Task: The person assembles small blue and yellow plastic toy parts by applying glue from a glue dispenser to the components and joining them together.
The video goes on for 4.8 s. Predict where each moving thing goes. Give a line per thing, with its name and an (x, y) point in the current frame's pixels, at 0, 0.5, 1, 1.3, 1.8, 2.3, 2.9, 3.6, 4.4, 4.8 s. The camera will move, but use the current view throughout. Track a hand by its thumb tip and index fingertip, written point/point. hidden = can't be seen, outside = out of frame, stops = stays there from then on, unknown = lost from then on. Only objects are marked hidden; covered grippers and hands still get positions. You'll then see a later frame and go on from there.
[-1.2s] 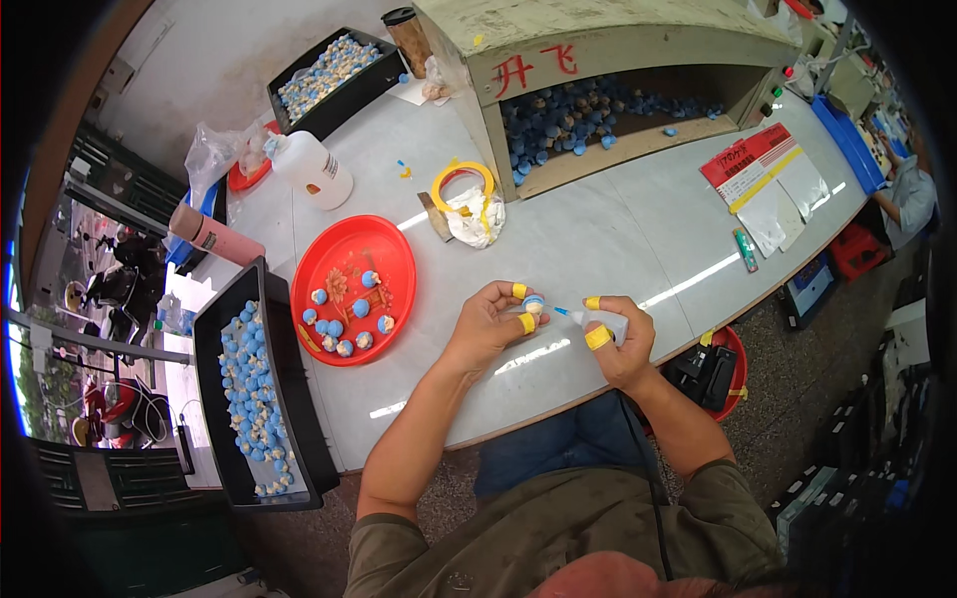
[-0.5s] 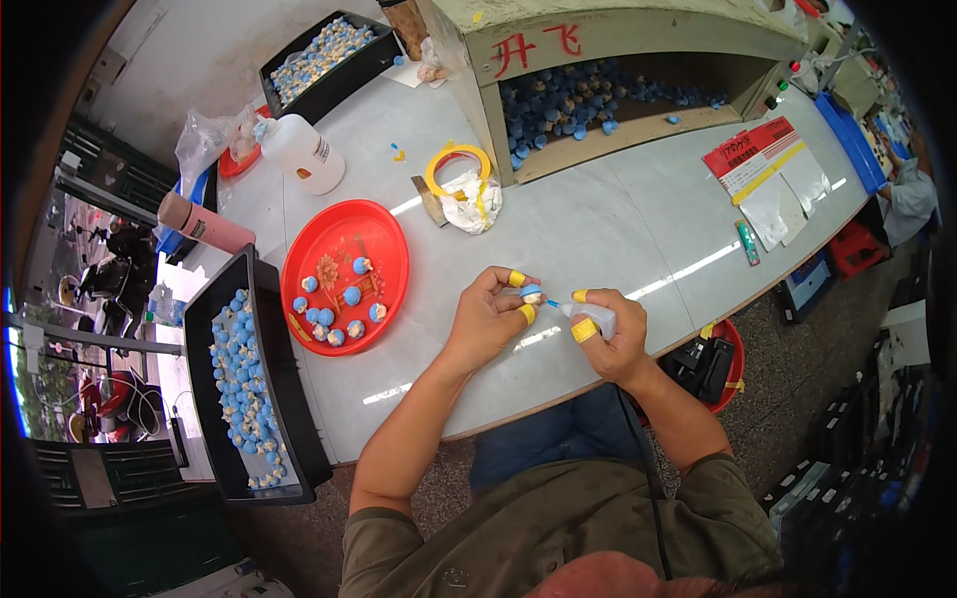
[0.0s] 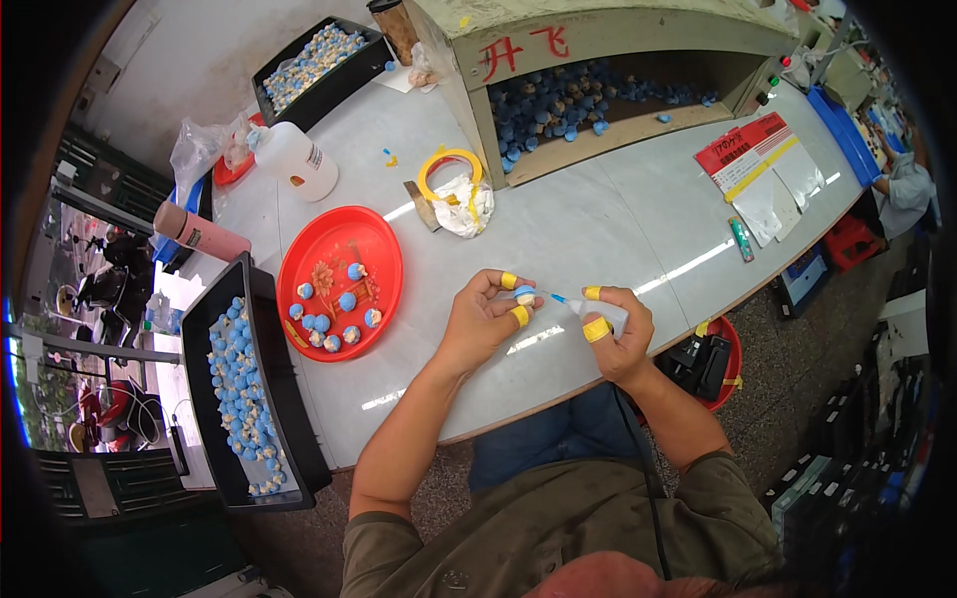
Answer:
small glue bottle with blue nozzle: (600, 314) (589, 324) (660, 256) (698, 225) stops
small blue and cream toy head: (525, 296) (526, 298) (528, 289) (508, 292) (502, 276) (484, 268) (492, 261) (501, 257) stops
small blue plastic cap piece: hidden hidden hidden hidden hidden (519, 192) (493, 255) (505, 251) stops
left hand: (531, 308)/(520, 282) (532, 312)/(521, 283) (523, 296)/(525, 277) (512, 294)/(511, 283) (503, 279)/(500, 267) (488, 271)/(484, 261) (489, 263)/(487, 253) stops
right hand: (585, 314)/(593, 294) (572, 323)/(581, 302) (649, 260)/(658, 239) (690, 226)/(706, 214) (615, 161)/(616, 145) (531, 195)/(526, 176) (501, 261)/(493, 243) (514, 255)/(506, 235) stops

